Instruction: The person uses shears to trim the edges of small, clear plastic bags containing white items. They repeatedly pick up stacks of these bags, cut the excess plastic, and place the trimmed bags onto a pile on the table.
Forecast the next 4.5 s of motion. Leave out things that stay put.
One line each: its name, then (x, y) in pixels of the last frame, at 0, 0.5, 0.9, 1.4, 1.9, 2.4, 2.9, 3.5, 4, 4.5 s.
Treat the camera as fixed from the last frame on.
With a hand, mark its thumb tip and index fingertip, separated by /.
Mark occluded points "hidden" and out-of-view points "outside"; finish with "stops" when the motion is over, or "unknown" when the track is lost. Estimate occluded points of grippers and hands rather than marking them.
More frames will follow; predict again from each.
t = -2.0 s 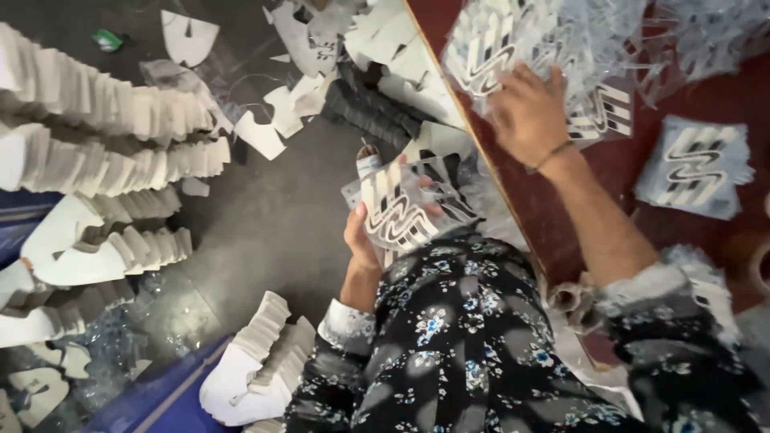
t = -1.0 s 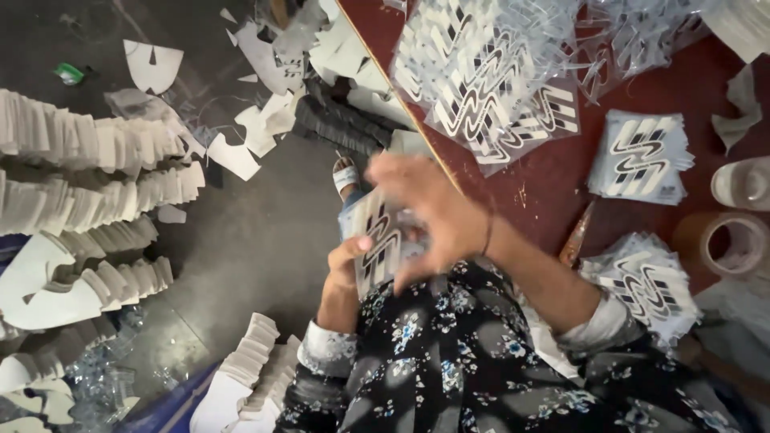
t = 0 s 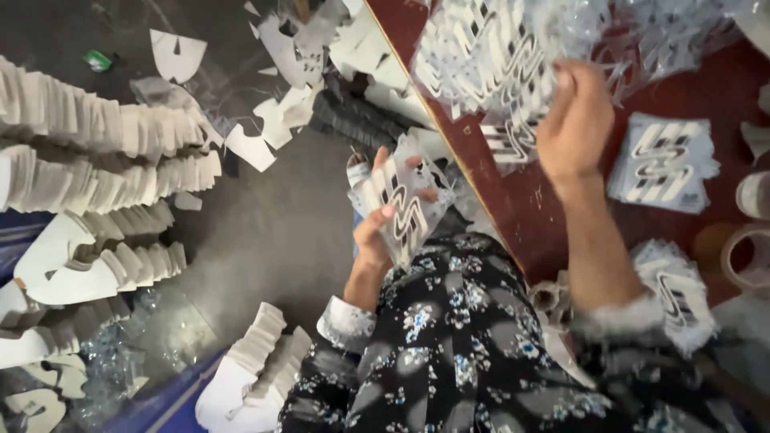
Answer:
stack of printed clear plastic sheets: (402, 207) (397, 206) (400, 180) (398, 200) (401, 199) (395, 203) stops
left hand: (391, 209)/(386, 146) (376, 202)/(382, 145) (404, 207)/(389, 144) (385, 206)/(378, 146) (395, 200)/(385, 145) (387, 202)/(377, 143) (380, 200)/(381, 147) (356, 211)/(386, 145) (377, 204)/(372, 147) (379, 204)/(377, 147)
right hand: (548, 93)/(543, 86) (472, 127)/(485, 112) (421, 209)/(421, 202) (511, 92)/(515, 93) (515, 98)/(517, 93) (481, 117)/(493, 90) (514, 113)/(513, 112) (444, 194)/(448, 169) (467, 168)/(468, 147) (509, 168)/(526, 112)

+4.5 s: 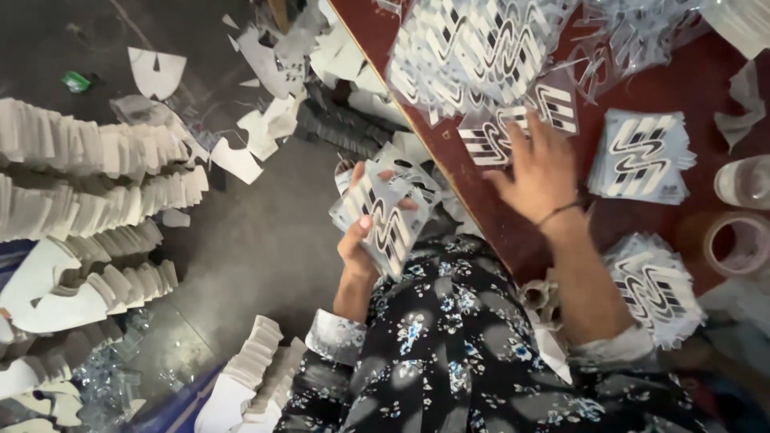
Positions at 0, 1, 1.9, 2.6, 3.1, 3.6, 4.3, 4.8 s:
stack of printed clear plastic sheets: (385, 216) (405, 218) (376, 232) (405, 252) (496, 216) (520, 241) (455, 139) (586, 46)
shears with cloth-wrapped handles: (541, 295) (541, 295) (541, 295) (541, 295) (541, 295) (553, 287) (566, 279) (524, 284)
left hand: (368, 219)/(364, 162) (401, 222)/(387, 163) (347, 252)/(367, 174) (365, 258)/(411, 181) (474, 231)/(488, 194) (506, 241)/(516, 218) (452, 169)/(450, 141) (573, 92)/(590, 46)
right hand: (497, 175)/(510, 119) (453, 210)/(442, 194) (438, 125)/(447, 79) (423, 222)/(407, 178) (523, 219)/(525, 213) (544, 252)/(555, 246) (532, 310)/(564, 317) (498, 364)/(478, 348)

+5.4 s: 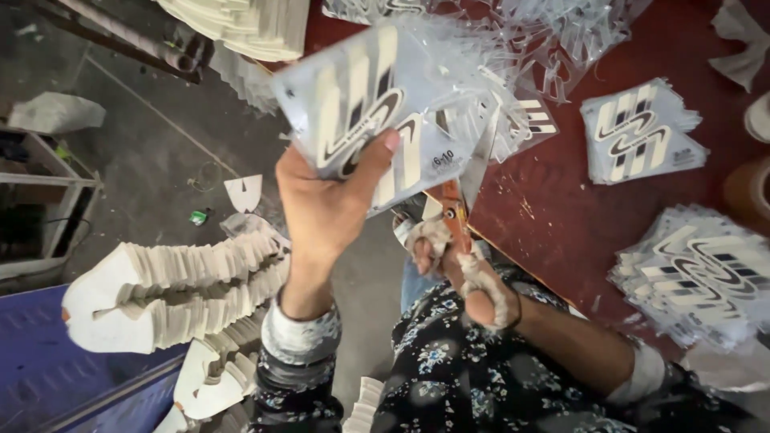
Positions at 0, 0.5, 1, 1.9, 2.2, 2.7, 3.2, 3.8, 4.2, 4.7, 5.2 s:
stack of printed clear plastic sheets: (375, 120) (489, 172) (510, 176) (518, 200) (521, 204) (525, 210) (516, 217) (518, 222) (520, 213) (499, 205) (482, 211)
shears with cloth-wrapped handles: (456, 216) (528, 252) (533, 266) (524, 272) (532, 271) (530, 276) (527, 276) (531, 275) (537, 269) (521, 267) (529, 274)
left hand: (388, 141)/(378, 114) (487, 190)/(479, 174) (518, 202)/(497, 174) (518, 234)/(504, 204) (529, 240)/(523, 213) (538, 242)/(533, 225) (533, 244)/(530, 236) (535, 249)/(532, 243) (529, 246)/(526, 242) (512, 257)/(511, 233) (473, 263)/(482, 234)
right hand: (461, 258)/(426, 238) (510, 295)/(513, 287) (499, 296)/(518, 271) (490, 302)/(500, 301) (489, 302)/(500, 297) (485, 295)/(495, 295) (482, 299)/(495, 292) (486, 300)/(501, 298) (500, 295)/(504, 296) (477, 297)/(496, 259) (492, 313)/(505, 294)

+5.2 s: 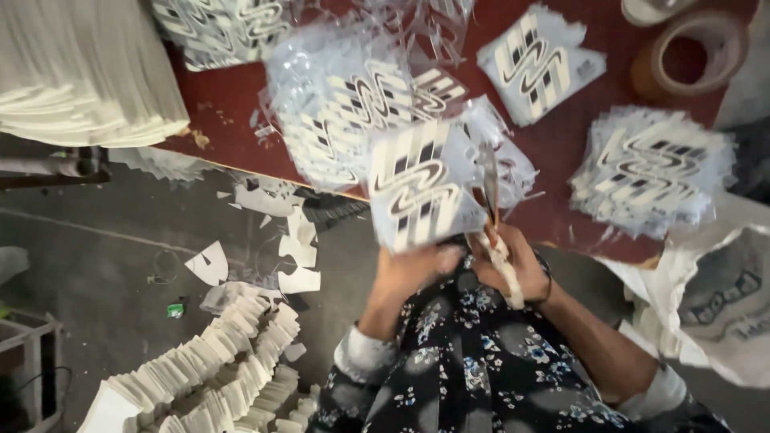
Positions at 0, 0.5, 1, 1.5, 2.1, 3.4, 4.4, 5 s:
stack of printed clear plastic sheets: (419, 183) (388, 238) (389, 263) (384, 245) (387, 222) (375, 249) (367, 180) (520, 61)
shears with cloth-wrapped handles: (491, 219) (480, 246) (462, 245) (466, 233) (476, 233) (469, 208) (578, 169) (644, 127)
left hand: (432, 233)/(430, 203) (385, 250)/(378, 220) (400, 269)/(384, 242) (398, 244)/(386, 219) (398, 223)/(387, 194) (380, 248)/(373, 221) (360, 171)/(347, 156) (512, 63)/(472, 62)
right hand: (475, 269)/(479, 247) (481, 281)/(478, 257) (475, 317)/(439, 247) (471, 287)/(451, 238) (473, 292)/(478, 274) (494, 320)/(423, 242) (516, 255)/(529, 254) (579, 232)/(577, 227)

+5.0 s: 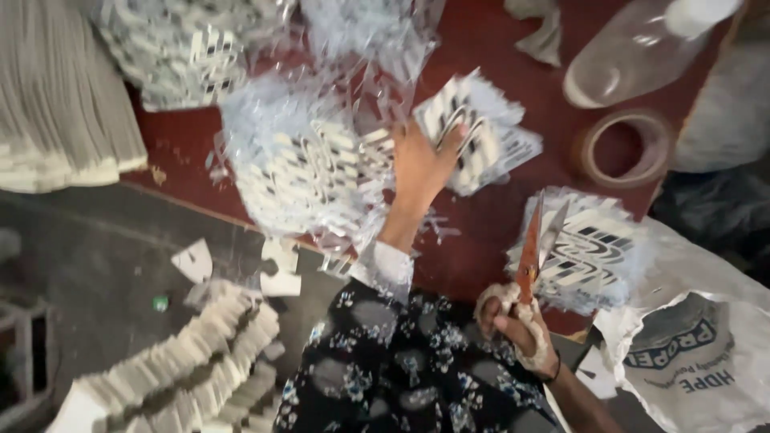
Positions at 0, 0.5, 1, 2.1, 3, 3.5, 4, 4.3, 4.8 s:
shears with cloth-wrapped handles: (527, 274) (501, 249) (511, 251) (429, 295) stops
bunch of clear plastic offcuts: (361, 229) (395, 204) (332, 65) hidden hidden hidden hidden hidden hidden
stack of printed clear plastic sheets: hidden hidden hidden hidden (256, 299) (308, 307) (355, 315) (318, 326) (277, 341)
left hand: (457, 130)/(422, 118) (457, 222)/(398, 181) (361, 65)/(285, 34) (356, 225)/(335, 198) (243, 317)/(248, 273) (337, 231)/(348, 210) (310, 321)/(318, 286) (299, 336)/(301, 288) (256, 356)/(252, 305)
right hand: (497, 316)/(499, 307) (488, 298)/(486, 291) (497, 279)/(505, 283) (392, 273)/(401, 262) (374, 119)/(374, 108) (277, 329)/(268, 315) unknown

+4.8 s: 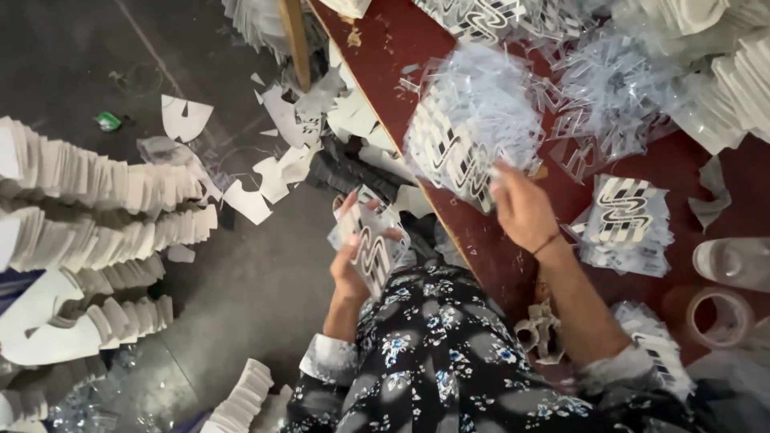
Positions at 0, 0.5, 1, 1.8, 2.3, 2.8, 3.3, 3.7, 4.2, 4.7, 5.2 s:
stack of printed clear plastic sheets: (371, 243) (360, 250) (384, 236) (384, 254) (377, 244) (370, 229) (364, 241) (329, 258) (342, 247) (361, 243) (365, 249)
left hand: (357, 239)/(359, 193) (323, 239)/(347, 190) (338, 232)/(366, 190) (337, 226)/(370, 207) (338, 231)/(356, 192) (353, 227)/(347, 189) (332, 225)/(343, 191) (280, 249)/(309, 204) (308, 241)/(318, 201) (325, 240)/(335, 198) (316, 247)/(346, 201)
right hand: (480, 200)/(486, 176) (463, 183)/(472, 167) (376, 263)/(367, 240) (477, 161)/(484, 143) (470, 177)/(468, 163) (432, 183)/(438, 165) (403, 227)/(410, 194) (418, 233)/(425, 228) (516, 152)/(510, 152) (423, 178)/(430, 164) (471, 177)/(461, 169)

